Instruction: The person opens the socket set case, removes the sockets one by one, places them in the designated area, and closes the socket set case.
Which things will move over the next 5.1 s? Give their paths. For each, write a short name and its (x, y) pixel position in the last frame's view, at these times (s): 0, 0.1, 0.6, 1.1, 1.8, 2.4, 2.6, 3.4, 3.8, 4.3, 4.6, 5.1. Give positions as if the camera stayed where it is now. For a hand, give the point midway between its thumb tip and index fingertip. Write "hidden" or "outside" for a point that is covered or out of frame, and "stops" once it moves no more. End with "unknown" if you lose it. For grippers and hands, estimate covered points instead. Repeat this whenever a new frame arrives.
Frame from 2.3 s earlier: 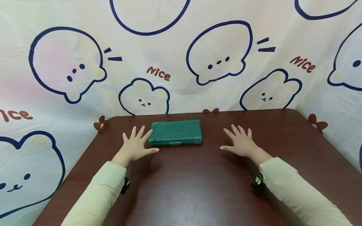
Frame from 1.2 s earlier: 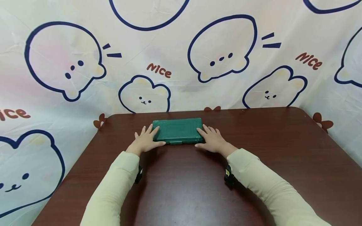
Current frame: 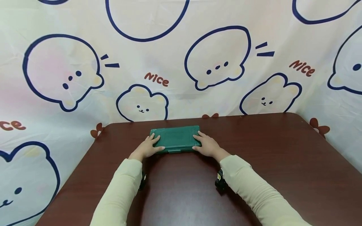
green plastic socket set case: (175, 139) (175, 140) (177, 142) (185, 148) (204, 157) (206, 159) (206, 159) (207, 159) (207, 159) stops
right hand: (189, 141) (189, 142) (192, 145) (201, 151) (222, 162) (224, 163) (220, 164) (215, 171) (212, 176) (210, 174) (208, 172) (207, 169)

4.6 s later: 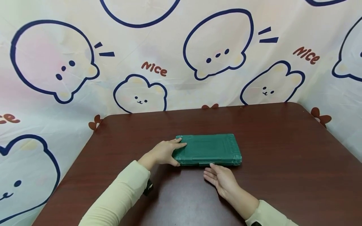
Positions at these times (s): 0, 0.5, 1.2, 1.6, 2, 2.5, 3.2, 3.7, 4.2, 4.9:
green plastic socket set case: (207, 150) (208, 149) (208, 149) (207, 151) (206, 153) (205, 155) (205, 159) (203, 155) (202, 156) (202, 151)
left hand: (181, 154) (181, 154) (181, 155) (180, 155) (179, 154) (177, 154) (172, 148) (167, 156) (173, 164) (173, 160)
right hand: (207, 164) (207, 161) (207, 164) (218, 165) (229, 155) (229, 156) (227, 141) (226, 131) (224, 126) (225, 117)

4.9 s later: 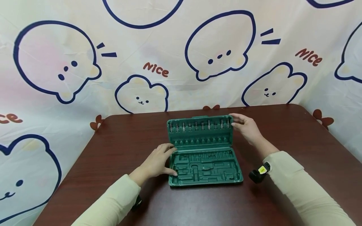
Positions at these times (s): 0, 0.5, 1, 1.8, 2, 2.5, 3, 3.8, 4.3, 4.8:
small silver bit socket: (227, 123) (227, 123) (227, 123) (227, 123) (222, 130) (222, 130) (222, 129) (222, 128) (229, 127) (238, 134)
right hand: (227, 118) (225, 123) (222, 130) (221, 130) (221, 130) (221, 130) (219, 127) (220, 127) (228, 124) (236, 129)

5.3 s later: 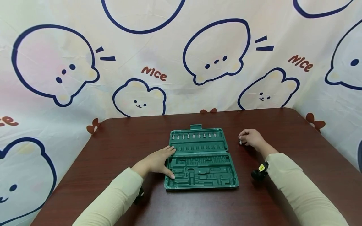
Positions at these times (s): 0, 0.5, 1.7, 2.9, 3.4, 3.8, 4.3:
right hand: (235, 137) (235, 136) (236, 137) (215, 129) (211, 130) stops

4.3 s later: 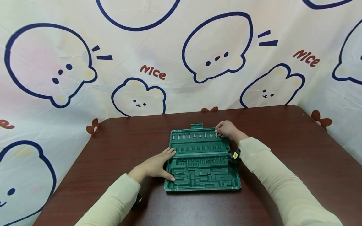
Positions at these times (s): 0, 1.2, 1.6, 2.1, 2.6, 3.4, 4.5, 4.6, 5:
small silver bit socket: (216, 134) (234, 130) (246, 134) (249, 142) (247, 141) (248, 141) hidden hidden hidden
right hand: (212, 130) (231, 126) (243, 129) (242, 137) (241, 138) (242, 136) (219, 128) (216, 127) (207, 127)

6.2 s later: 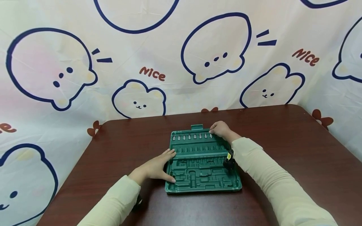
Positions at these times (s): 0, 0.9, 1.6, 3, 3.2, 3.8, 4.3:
small silver bit socket: (211, 135) (216, 129) (241, 130) (253, 142) stops
right hand: (206, 131) (213, 124) (237, 126) (248, 137) (248, 138) (248, 136) (230, 130)

